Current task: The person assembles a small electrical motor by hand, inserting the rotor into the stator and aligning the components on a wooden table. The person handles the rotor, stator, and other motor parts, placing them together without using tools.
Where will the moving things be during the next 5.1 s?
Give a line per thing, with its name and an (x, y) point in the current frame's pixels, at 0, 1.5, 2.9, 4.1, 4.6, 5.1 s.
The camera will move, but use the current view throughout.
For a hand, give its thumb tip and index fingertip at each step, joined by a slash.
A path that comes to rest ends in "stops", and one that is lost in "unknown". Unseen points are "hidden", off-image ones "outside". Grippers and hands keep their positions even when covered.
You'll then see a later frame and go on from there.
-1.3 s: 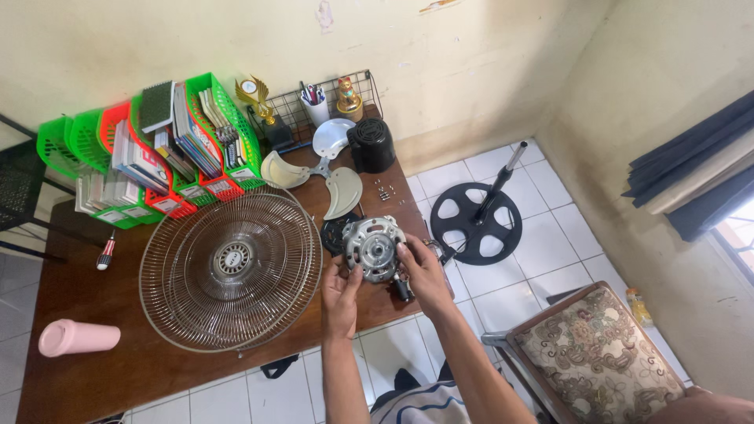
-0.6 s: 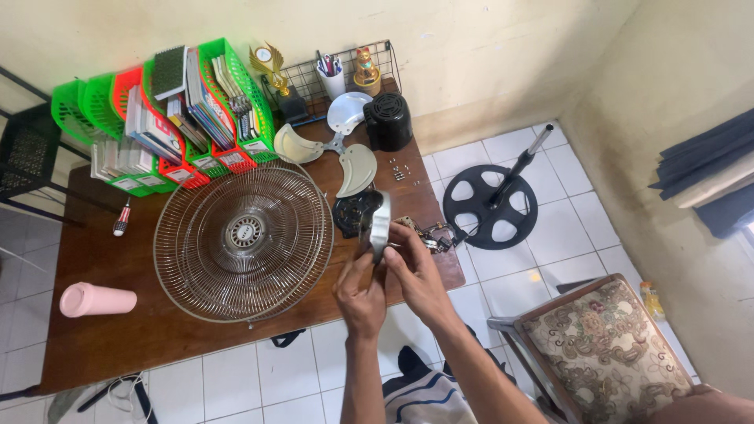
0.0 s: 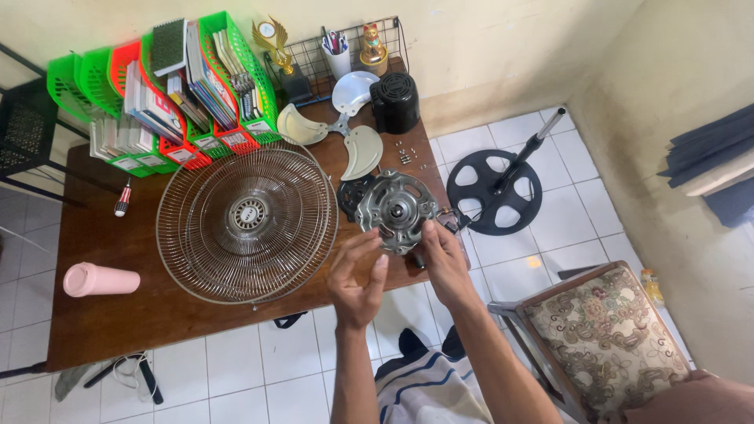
round silver motor end cover: (397, 212) (382, 229) (431, 233) (454, 239) (446, 241) (431, 235)
left hand: (383, 259)/(379, 240) (349, 249)/(365, 244) (401, 251)/(385, 223) (433, 257)/(417, 229) (432, 240)/(425, 220) (421, 229)/(418, 210)
right hand: (431, 225)/(410, 238) (422, 223)/(425, 204) (479, 225)/(448, 217) (463, 237)/(473, 202) (459, 245)/(454, 218) (441, 238)/(444, 224)

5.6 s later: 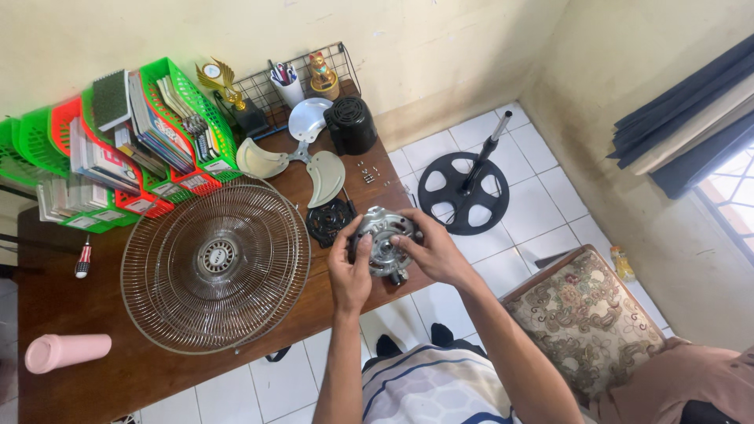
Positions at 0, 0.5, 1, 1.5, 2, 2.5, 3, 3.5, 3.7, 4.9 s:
round silver motor end cover: (384, 241) (368, 231) (349, 233) (337, 249) (340, 260) stops
motor stator assembly with wiring: (396, 269) (396, 269) (396, 269) (396, 269) (396, 269) (396, 269) (396, 269) (396, 269) (396, 269) (373, 233)
left hand: (367, 237)/(364, 219) (335, 241)/(334, 219) (330, 258)/(315, 234) (325, 274)/(308, 251) (329, 279)/(322, 270) (332, 279)/(323, 266) (336, 278)/(322, 264) (329, 280)/(311, 262) (321, 281)/(301, 262) (367, 268)/(355, 250)
right hand: (393, 240)/(395, 218) (389, 248)/(395, 223) (375, 241)/(379, 216) (358, 254)/(361, 235) (353, 274)/(366, 251) (347, 277)/(358, 253) (343, 281)/(363, 251) (348, 280)/(358, 250) (357, 274)/(365, 244) (397, 243)/(394, 232)

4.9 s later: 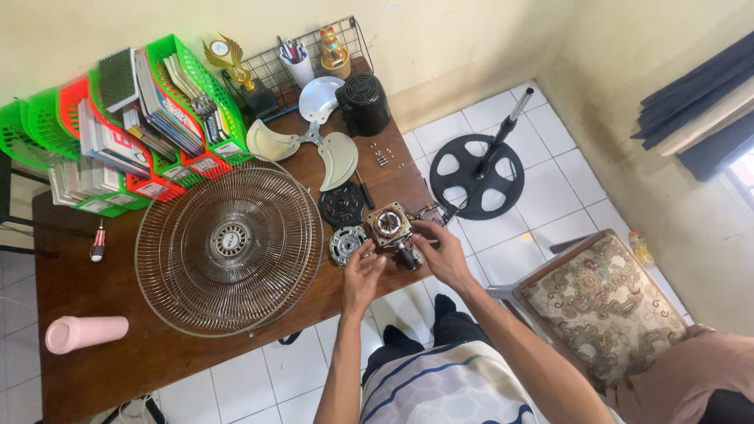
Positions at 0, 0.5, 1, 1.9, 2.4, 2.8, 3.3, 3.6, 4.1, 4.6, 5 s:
left hand: (383, 261)/(371, 242) (407, 248)/(388, 231) (410, 242)/(380, 223) (410, 234)/(383, 215) (410, 236)/(384, 220) (408, 238)/(386, 218) (405, 239)/(385, 213) stops
right hand: (415, 235)/(411, 224) (405, 233)/(401, 223) (399, 221)/(394, 208) (404, 223)/(396, 213) (411, 235)/(399, 215) (414, 241)/(396, 216) (412, 245)/(395, 224) (411, 247)/(398, 220) (398, 230)/(396, 219) (396, 224)/(398, 221) (405, 239)/(398, 221)

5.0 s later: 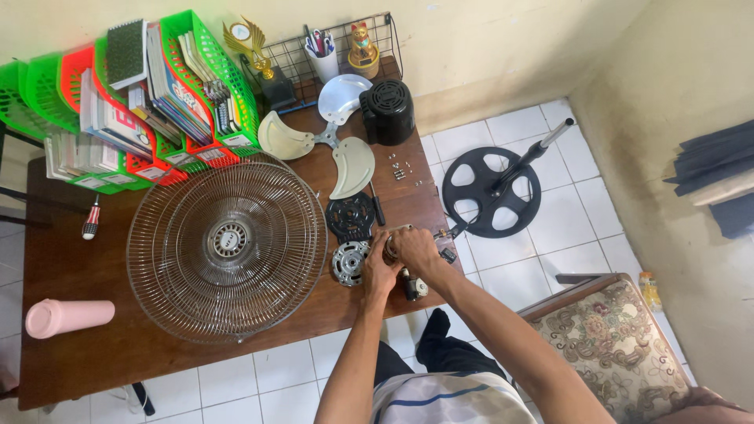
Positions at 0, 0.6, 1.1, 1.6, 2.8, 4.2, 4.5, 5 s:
right hand: (407, 260)/(402, 239) (406, 263)/(401, 249) (400, 247)/(402, 244) (390, 245)/(403, 249) (405, 250)/(405, 243) (416, 261)/(403, 234) (389, 228)/(405, 226) (407, 256)/(409, 250)

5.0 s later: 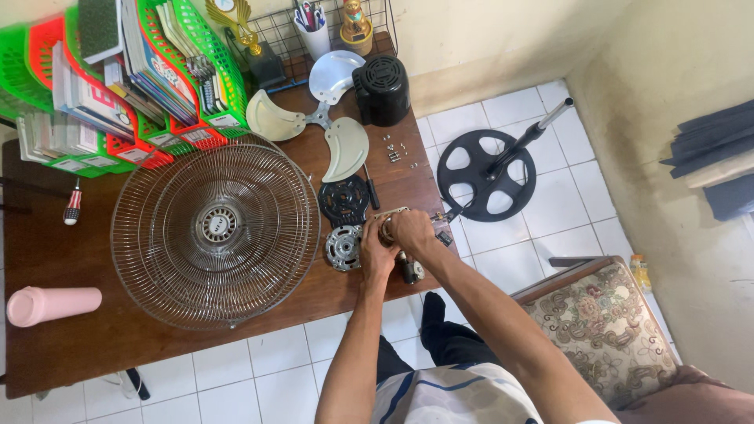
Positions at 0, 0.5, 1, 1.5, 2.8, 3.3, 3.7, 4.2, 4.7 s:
cylindrical rotor with shaft: (389, 230) (389, 229) (389, 228) (389, 231) (390, 230) (389, 230) (403, 221) (418, 214) (399, 227)
left hand: (402, 245)/(384, 218) (404, 244)/(383, 217) (404, 243)/(381, 216) (405, 243)/(383, 217) (406, 243)/(384, 216) (408, 243)/(382, 217) (409, 243)/(382, 218) (397, 235)/(369, 217) (397, 264)/(387, 207)
right hand: (403, 240)/(405, 233) (399, 230)/(402, 227) (402, 234)/(403, 229) (403, 234)/(402, 226) (398, 228)/(400, 226) (397, 228)/(399, 226) (410, 207)/(422, 212) (447, 206)/(451, 232) (435, 236)/(418, 259)

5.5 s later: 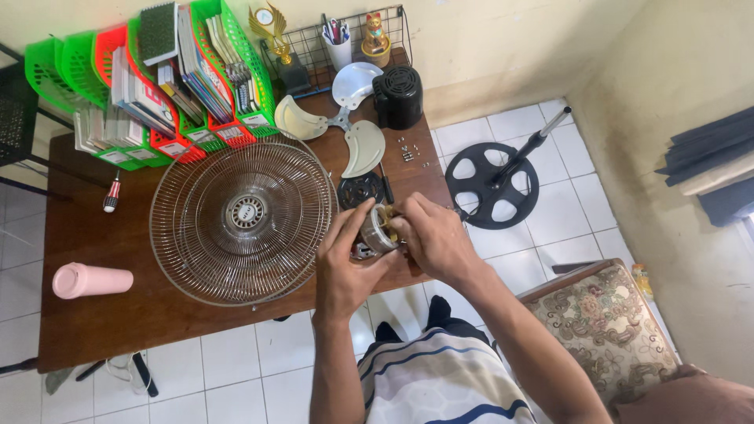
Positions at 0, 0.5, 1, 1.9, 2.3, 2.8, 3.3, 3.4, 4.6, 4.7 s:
cylindrical rotor with shaft: (379, 228) (373, 242) (360, 250) (331, 232) (326, 243) (325, 255) (353, 244) (356, 245) (417, 244) (419, 243)
left hand: (397, 255)/(372, 200) (384, 263)/(362, 214) (374, 273)/(351, 226) (303, 235)/(341, 220) (300, 237)/(340, 227) (291, 247)/(329, 234) (374, 274)/(340, 215) (380, 277)/(340, 214) (395, 238)/(396, 241) (375, 229)/(376, 230)
right hand: (394, 220)/(397, 212) (403, 202)/(403, 241) (371, 232)/(382, 232) (358, 217)/(334, 204) (332, 246)/(331, 224) (357, 243)/(344, 226) (375, 259)/(376, 245) (379, 260)/(381, 244) (427, 268)/(427, 221) (427, 260)/(425, 214)

